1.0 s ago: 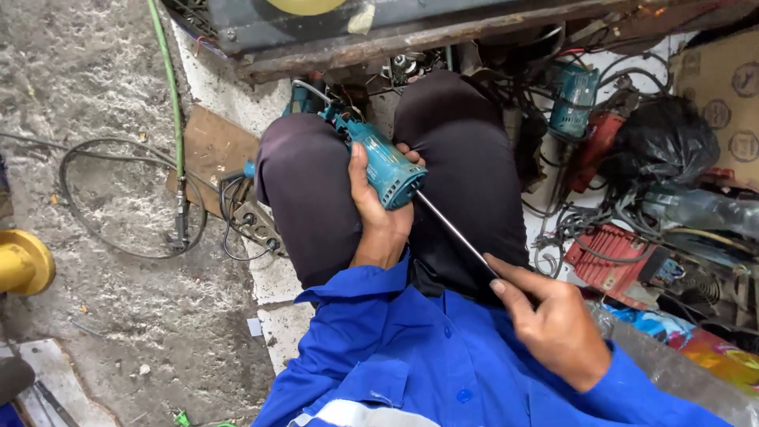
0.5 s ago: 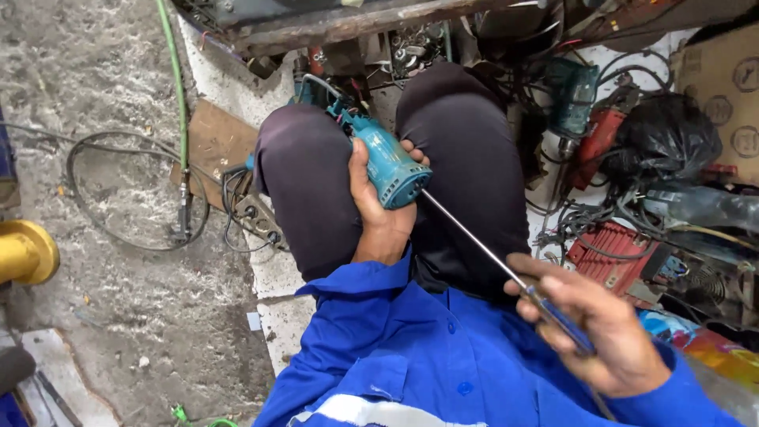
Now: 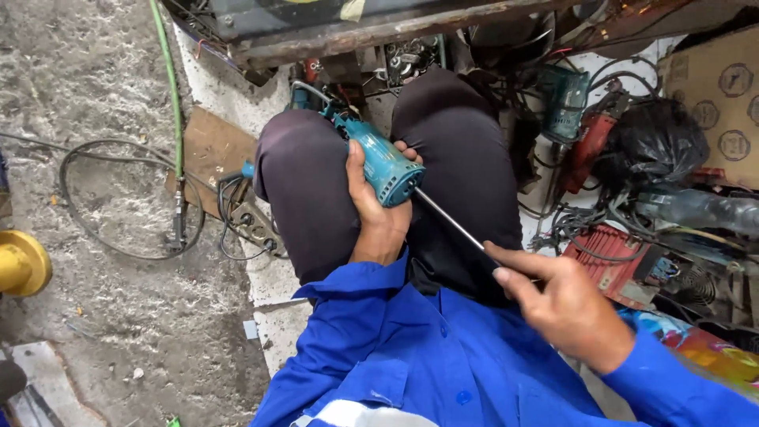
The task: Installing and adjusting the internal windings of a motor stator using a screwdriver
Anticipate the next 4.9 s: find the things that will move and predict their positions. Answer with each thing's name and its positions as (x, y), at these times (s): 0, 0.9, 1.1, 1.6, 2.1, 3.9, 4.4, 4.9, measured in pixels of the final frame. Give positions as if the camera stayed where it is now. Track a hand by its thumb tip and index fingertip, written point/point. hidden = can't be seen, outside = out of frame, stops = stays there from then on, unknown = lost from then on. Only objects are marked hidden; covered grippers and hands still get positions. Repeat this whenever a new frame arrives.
teal motor stator housing: (383, 164) (389, 166) (385, 164) (387, 164) (386, 165) (369, 172) (364, 183) (372, 187)
long screwdriver with dark handle: (486, 251) (507, 258) (501, 249) (498, 248) (556, 216) (503, 232) (690, 18) hidden
left hand: (351, 147)/(385, 140) (359, 151)/(395, 144) (357, 146)/(388, 140) (357, 145)/(391, 139) (341, 152)/(393, 141) (322, 155)/(384, 146) (317, 164)/(380, 152) (320, 172)/(387, 160)
right hand: (499, 276)/(483, 249) (533, 279)/(504, 257) (525, 267)/(501, 247) (521, 274)/(507, 245) (580, 284)/(583, 242) (527, 279)/(527, 250) (698, 89)/(704, 38) outside

